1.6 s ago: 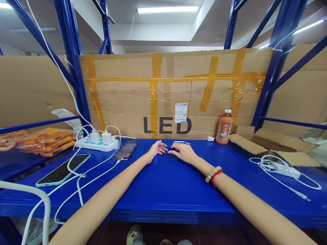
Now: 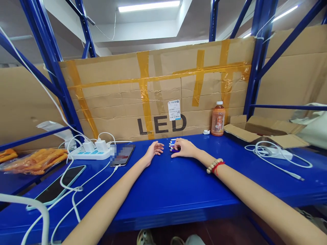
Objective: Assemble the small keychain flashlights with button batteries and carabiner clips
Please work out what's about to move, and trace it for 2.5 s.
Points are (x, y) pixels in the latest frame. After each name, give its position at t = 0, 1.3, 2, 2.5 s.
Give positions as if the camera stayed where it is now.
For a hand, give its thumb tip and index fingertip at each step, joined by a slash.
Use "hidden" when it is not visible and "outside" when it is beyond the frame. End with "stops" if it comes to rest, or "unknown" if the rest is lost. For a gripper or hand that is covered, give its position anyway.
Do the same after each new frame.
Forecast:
bunch of small purple keychain flashlights: (174, 146) (173, 145) (153, 148) (154, 151)
left hand: (159, 139)/(164, 146) (159, 139)/(162, 143) (147, 137)/(149, 139) (142, 139)/(146, 140)
right hand: (171, 157)/(178, 151) (170, 152)/(171, 139) (148, 157)/(146, 146) (153, 141)/(152, 137)

